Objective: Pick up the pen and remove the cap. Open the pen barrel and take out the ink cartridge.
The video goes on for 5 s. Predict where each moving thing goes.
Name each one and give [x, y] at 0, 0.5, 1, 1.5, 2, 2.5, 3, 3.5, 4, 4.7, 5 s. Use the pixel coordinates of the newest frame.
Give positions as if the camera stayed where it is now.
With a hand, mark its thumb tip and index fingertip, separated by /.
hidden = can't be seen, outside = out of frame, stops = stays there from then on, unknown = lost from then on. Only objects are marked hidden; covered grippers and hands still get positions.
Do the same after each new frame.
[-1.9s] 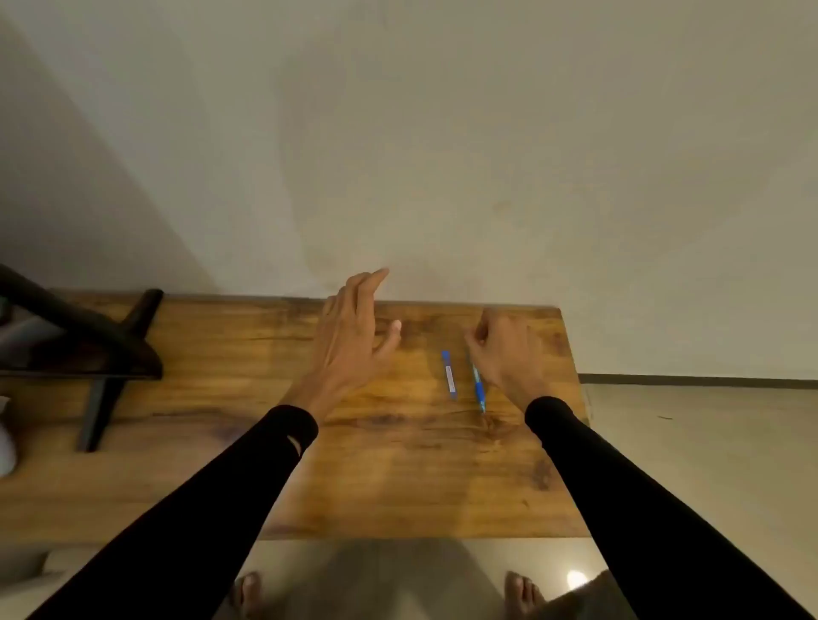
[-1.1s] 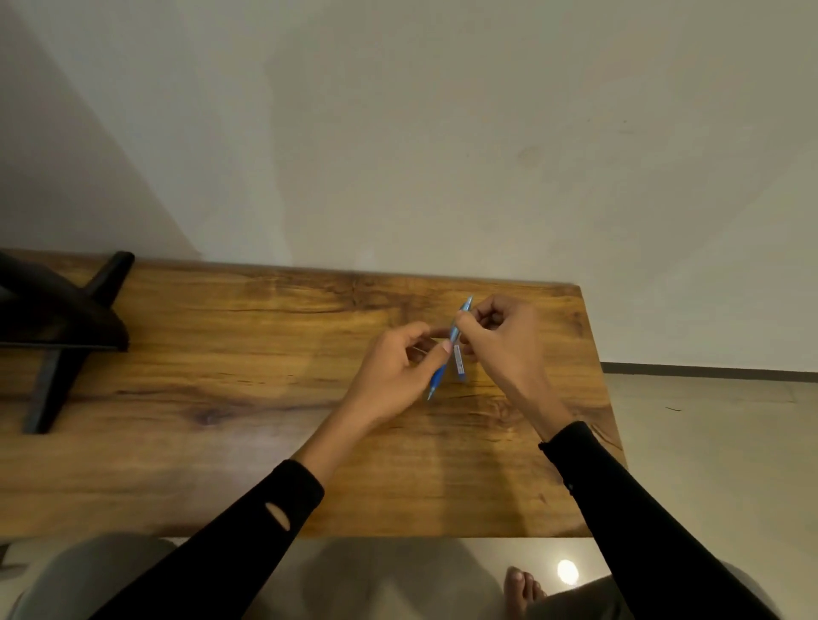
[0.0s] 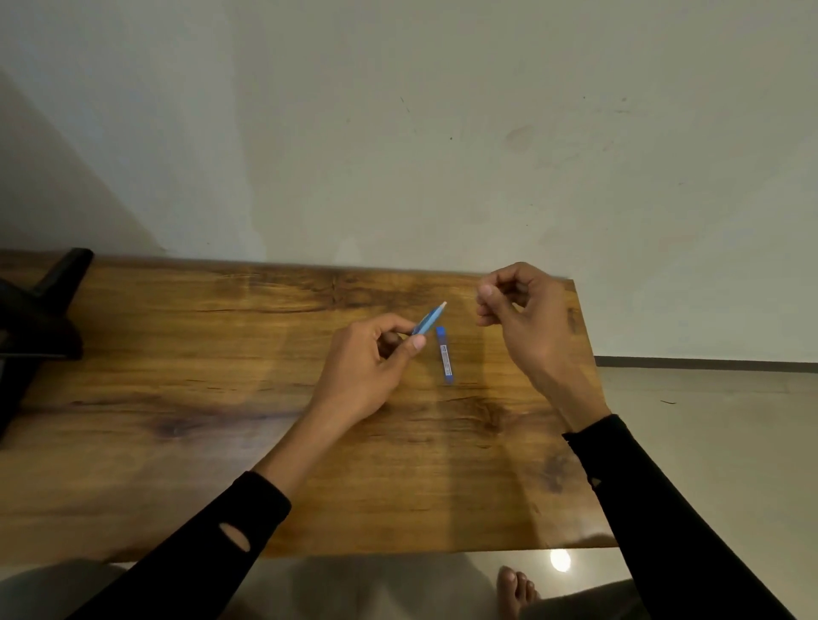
blue mechanical pencil: [421, 329] [417, 321] [431, 334] [428, 336] [398, 346] [394, 349] [377, 383] [377, 383] [377, 383] hidden hidden
clear lead refill tube: [446, 358] [446, 358] [446, 358] [446, 358] [446, 358] [446, 358] [439, 346] [453, 353] [478, 314] [410, 332] [417, 329]
blue refill tube cap: [441, 331] [441, 331] [441, 331] [441, 331] [441, 331] [441, 331] [426, 320] [431, 336] [436, 351] stops
tiny white pencil eraser: [444, 304] [435, 296] [456, 312] [483, 307] [487, 348] stops
left hand: [421, 335]/[426, 329] [414, 328]/[417, 324] [428, 343]/[431, 331] [425, 341]/[425, 328] [409, 343]/[399, 322] [420, 346]/[396, 318] [417, 317]/[414, 321] [417, 318]/[414, 324] [382, 261]/[421, 286] [304, 270]/[433, 266] [303, 270]/[430, 265]
right hand: [484, 286]/[483, 290] [475, 334]/[479, 321] [466, 306]/[465, 311] [487, 300]/[488, 309] [495, 332]/[504, 339] [445, 332]/[456, 345] [436, 348]/[444, 351] [448, 353]/[456, 355] [472, 310]/[483, 312] [430, 340]/[426, 329] [435, 333]/[435, 325]

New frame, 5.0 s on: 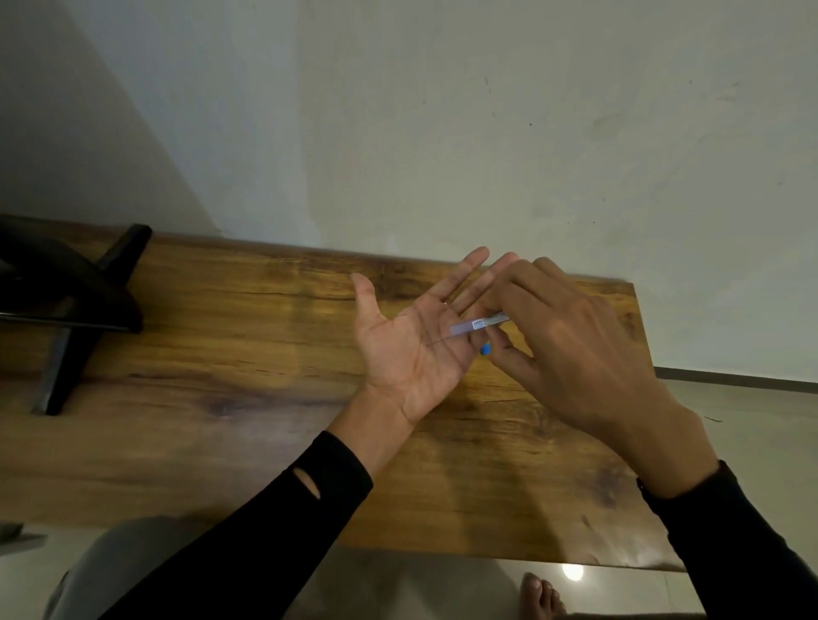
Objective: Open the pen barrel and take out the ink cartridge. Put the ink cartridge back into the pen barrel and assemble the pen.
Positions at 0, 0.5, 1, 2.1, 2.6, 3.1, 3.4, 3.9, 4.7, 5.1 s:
blue mechanical pencil: hidden hidden hidden hidden hidden [449, 308] [509, 305] stops
clear lead refill tube: [478, 325] [541, 289] [528, 348] hidden [517, 372] stops
thin pencil lead: [438, 340] [444, 340] [438, 332] hidden hidden [525, 302] [552, 263] [538, 272] [532, 276] hidden
left hand: [361, 257]/[488, 259] [364, 256]/[488, 261] [354, 247]/[483, 251] [392, 264]/[517, 284] [475, 265]/[488, 294] [446, 307]/[441, 304] [495, 310]/[497, 304] stops
right hand: [493, 331]/[494, 322] [553, 296]/[551, 279] [532, 356]/[530, 347] [463, 356]/[463, 351] [490, 306]/[491, 304] [543, 269]/[541, 271] [584, 234]/[578, 243] [564, 243]/[559, 249] [547, 253]/[545, 256] [583, 292]/[584, 291]

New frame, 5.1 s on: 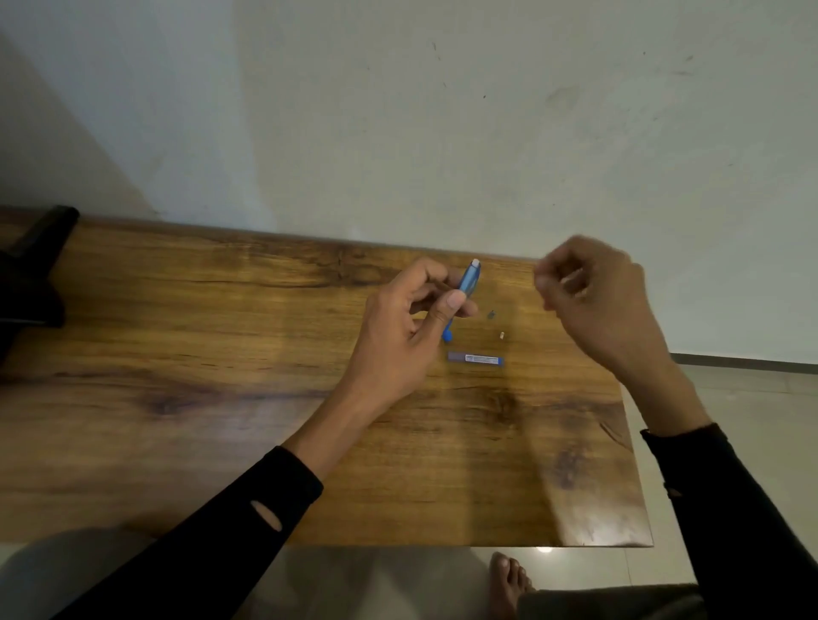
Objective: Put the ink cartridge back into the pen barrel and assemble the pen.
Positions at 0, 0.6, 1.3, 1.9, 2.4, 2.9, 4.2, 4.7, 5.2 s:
small translucent pencil end cap: [492, 314] [492, 314] [492, 314] [492, 314] [492, 314] [492, 314] [489, 266] [494, 275] [494, 255]
tiny white pencil eraser: [502, 335] [497, 303] [490, 255] [487, 266] [488, 265] [489, 264] hidden hidden hidden
left hand: [453, 292]/[454, 288] [453, 292]/[457, 285] [459, 294]/[462, 290] [459, 297]/[462, 292] [468, 297]/[464, 293] [465, 294]/[463, 287] [464, 298]/[465, 293] [465, 303]/[465, 294] [469, 285]/[471, 267]
right hand: [541, 276]/[542, 275] [504, 328]/[508, 331] [500, 249]/[499, 238] [498, 263]/[490, 257] [494, 278]/[496, 269] [501, 316]/[489, 301] [497, 263]/[490, 254] [495, 279]/[503, 265] [479, 268]/[472, 264]

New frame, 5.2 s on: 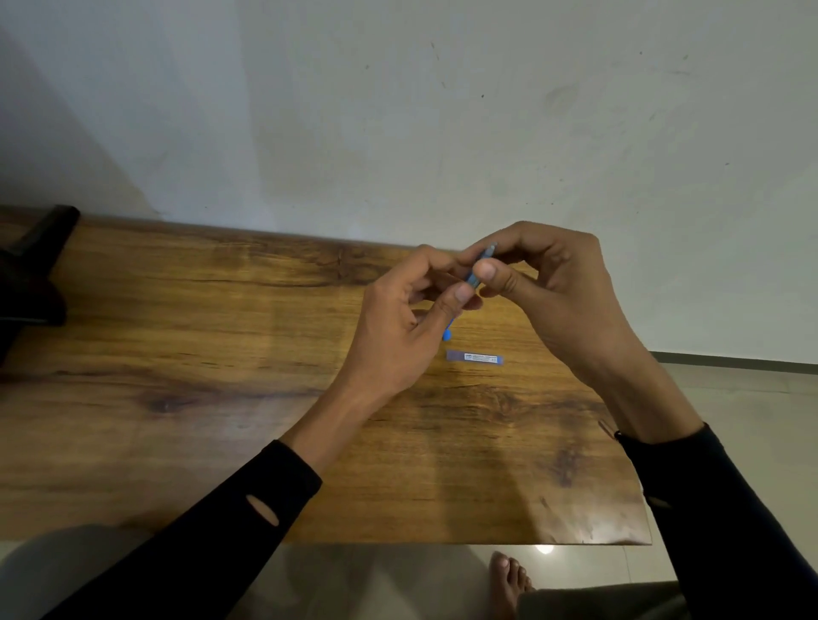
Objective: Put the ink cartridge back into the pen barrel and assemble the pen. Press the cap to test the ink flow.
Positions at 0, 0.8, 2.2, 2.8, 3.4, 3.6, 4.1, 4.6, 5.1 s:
blue mechanical pencil: [473, 280] [777, 149] outside outside outside outside outside outside outside
small translucent pencil end cap: [491, 249] outside hidden hidden hidden hidden hidden hidden hidden
left hand: [466, 280]/[468, 263] [473, 158]/[481, 163] [443, 78]/[444, 90] [471, 132]/[474, 117] [477, 154]/[478, 130] [485, 157]/[489, 130] [490, 165]/[496, 134] [490, 172]/[497, 135] [497, 183]/[503, 137]
right hand: [476, 264]/[469, 259] outside unknown

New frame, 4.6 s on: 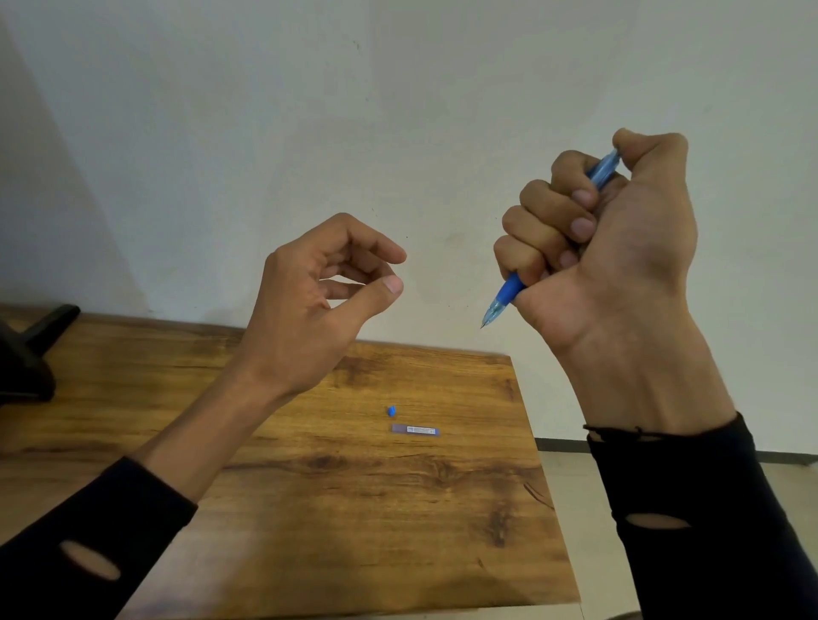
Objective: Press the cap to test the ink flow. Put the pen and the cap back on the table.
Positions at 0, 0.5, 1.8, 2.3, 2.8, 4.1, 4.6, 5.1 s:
blue mechanical pencil: [552, 236] [554, 238] [499, 313] [459, 418] [439, 425] stops
clear lead refill tube: [415, 430] [415, 430] [415, 430] [415, 430] [415, 430] [367, 377] [384, 368] [382, 392]
blue refill tube cap: [391, 412] [391, 412] [391, 412] [391, 412] [391, 412] hidden [394, 351] [392, 361]
small translucent pencil end cap: [617, 153] [621, 152] [496, 252] [452, 380] hidden hidden hidden hidden
left hand: [394, 279]/[396, 262] [398, 285]/[399, 263] [392, 330]/[392, 302] [393, 353]/[394, 340] [384, 362]/[384, 368] [371, 354]/[381, 364] [384, 365]/[395, 372] [391, 372]/[399, 380]
right hand: [607, 141]/[598, 208] [608, 139]/[600, 208] [489, 269]/[481, 273] [444, 389]/[458, 388] [420, 418]/[424, 402] [389, 396]/[382, 393] [396, 352]/[397, 348] [393, 357]/[401, 359]

